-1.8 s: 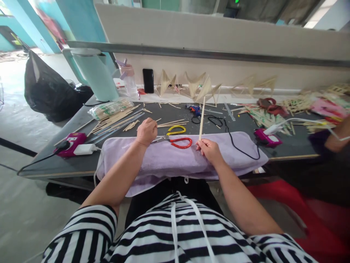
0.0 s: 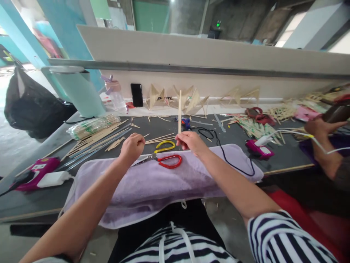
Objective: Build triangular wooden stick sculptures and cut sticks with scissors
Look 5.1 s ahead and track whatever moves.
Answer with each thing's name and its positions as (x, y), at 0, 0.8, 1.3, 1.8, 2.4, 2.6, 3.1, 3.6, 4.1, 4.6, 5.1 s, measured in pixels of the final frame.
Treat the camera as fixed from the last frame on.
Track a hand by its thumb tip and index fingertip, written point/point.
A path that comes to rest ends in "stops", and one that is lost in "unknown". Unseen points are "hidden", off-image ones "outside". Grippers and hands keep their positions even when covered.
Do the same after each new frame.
thin wooden sticks: (179, 115) (161, 113) (159, 115) (160, 115) (158, 113) (159, 116) (159, 116) (159, 115) (160, 116) (160, 115) (155, 116)
left hand: (140, 143)/(144, 145) (167, 120)/(167, 124) (164, 119)/(163, 123) (165, 120)/(163, 123) (165, 120)/(163, 123) (165, 121)/(163, 124) (165, 120)/(163, 123) (165, 121)/(163, 123) (166, 121)/(164, 124) (164, 116)/(164, 118) (152, 105)/(156, 105)
right hand: (176, 135)/(175, 141) (163, 130)/(164, 135) (164, 131)/(163, 135) (164, 132)/(165, 138) (164, 132)/(164, 137) (164, 133)/(164, 137) (164, 132)/(163, 134) (165, 133)/(163, 134) (166, 130)/(163, 134) (164, 131)/(164, 136) (163, 134)/(163, 140)

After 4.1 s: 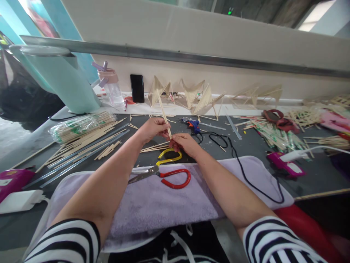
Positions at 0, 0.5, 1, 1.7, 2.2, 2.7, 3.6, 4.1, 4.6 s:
scissors with red and yellow handles: (162, 171) (162, 171) (162, 171) (162, 171) (162, 171) (158, 171) (176, 125) (169, 144) (166, 145)
thin wooden sticks: (165, 118) (166, 116) (159, 118) (155, 110) (107, 64) (126, 130) (117, 133) (129, 137) (137, 141)
left hand: (173, 126)/(170, 128) (170, 119)/(170, 120) (156, 104)/(160, 104) (149, 90)/(155, 96) (98, 24)/(118, 48) (136, 125)/(143, 123) (122, 132)/(130, 130) (133, 137)/(141, 136) (141, 141)/(147, 144)
right hand: (172, 137)/(168, 141) (169, 137)/(169, 142) (168, 141)/(167, 147) (167, 141)/(164, 144) (165, 151)/(160, 152) (173, 177)/(157, 161) (174, 144)/(167, 126) (174, 151)/(162, 136) (172, 151)/(160, 138)

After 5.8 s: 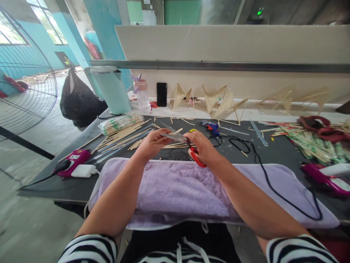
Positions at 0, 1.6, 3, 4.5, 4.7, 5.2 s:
scissors with red and yellow handles: (189, 144) (210, 131) (202, 146) (193, 142) stops
thin wooden sticks: (167, 137) (162, 140) (173, 143) (170, 135) stops
left hand: (175, 139)/(173, 141) (167, 137)/(169, 137) (175, 128)/(177, 137) (177, 128)/(180, 134) stops
right hand: (191, 149)/(183, 139) (203, 136)/(205, 127) (200, 148)/(191, 138) (193, 149)/(187, 144) stops

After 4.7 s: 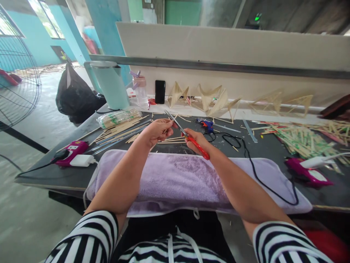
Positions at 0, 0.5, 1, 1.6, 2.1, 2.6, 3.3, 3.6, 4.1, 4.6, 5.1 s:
left hand: (174, 122)/(177, 127) (174, 122)/(176, 127) (171, 123)/(175, 127) (173, 122)/(176, 126) (171, 124)/(173, 129) (171, 123)/(174, 127) (169, 123)/(170, 131) (169, 124)/(170, 127) (170, 123)/(172, 128) (170, 124)/(171, 131) (170, 124)/(171, 130)

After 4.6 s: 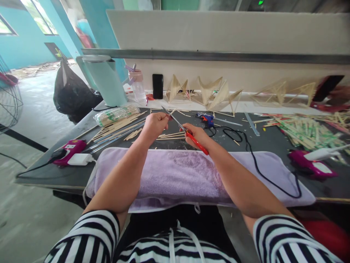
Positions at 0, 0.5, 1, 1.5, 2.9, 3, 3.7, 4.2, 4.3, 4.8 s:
thin wooden sticks: (164, 122) (164, 121) (164, 123) (164, 122) (166, 121) (166, 122) (164, 123) (165, 123) (165, 123) (159, 130)

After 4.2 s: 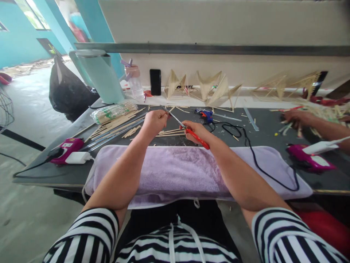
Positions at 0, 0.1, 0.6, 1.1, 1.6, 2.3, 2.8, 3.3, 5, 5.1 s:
thin wooden sticks: (163, 119) (163, 119) (157, 127) (162, 122) (163, 120) (163, 120) (163, 120) (163, 120) (159, 118) (155, 116)
left hand: (166, 117)/(167, 125) (166, 117)/(167, 125) (163, 113)/(165, 118) (169, 117)/(171, 121) (167, 118)/(171, 121) (168, 117)/(171, 120) (168, 118)/(170, 123) (166, 118)/(168, 124) (162, 116)/(166, 119) (162, 114)/(164, 117)

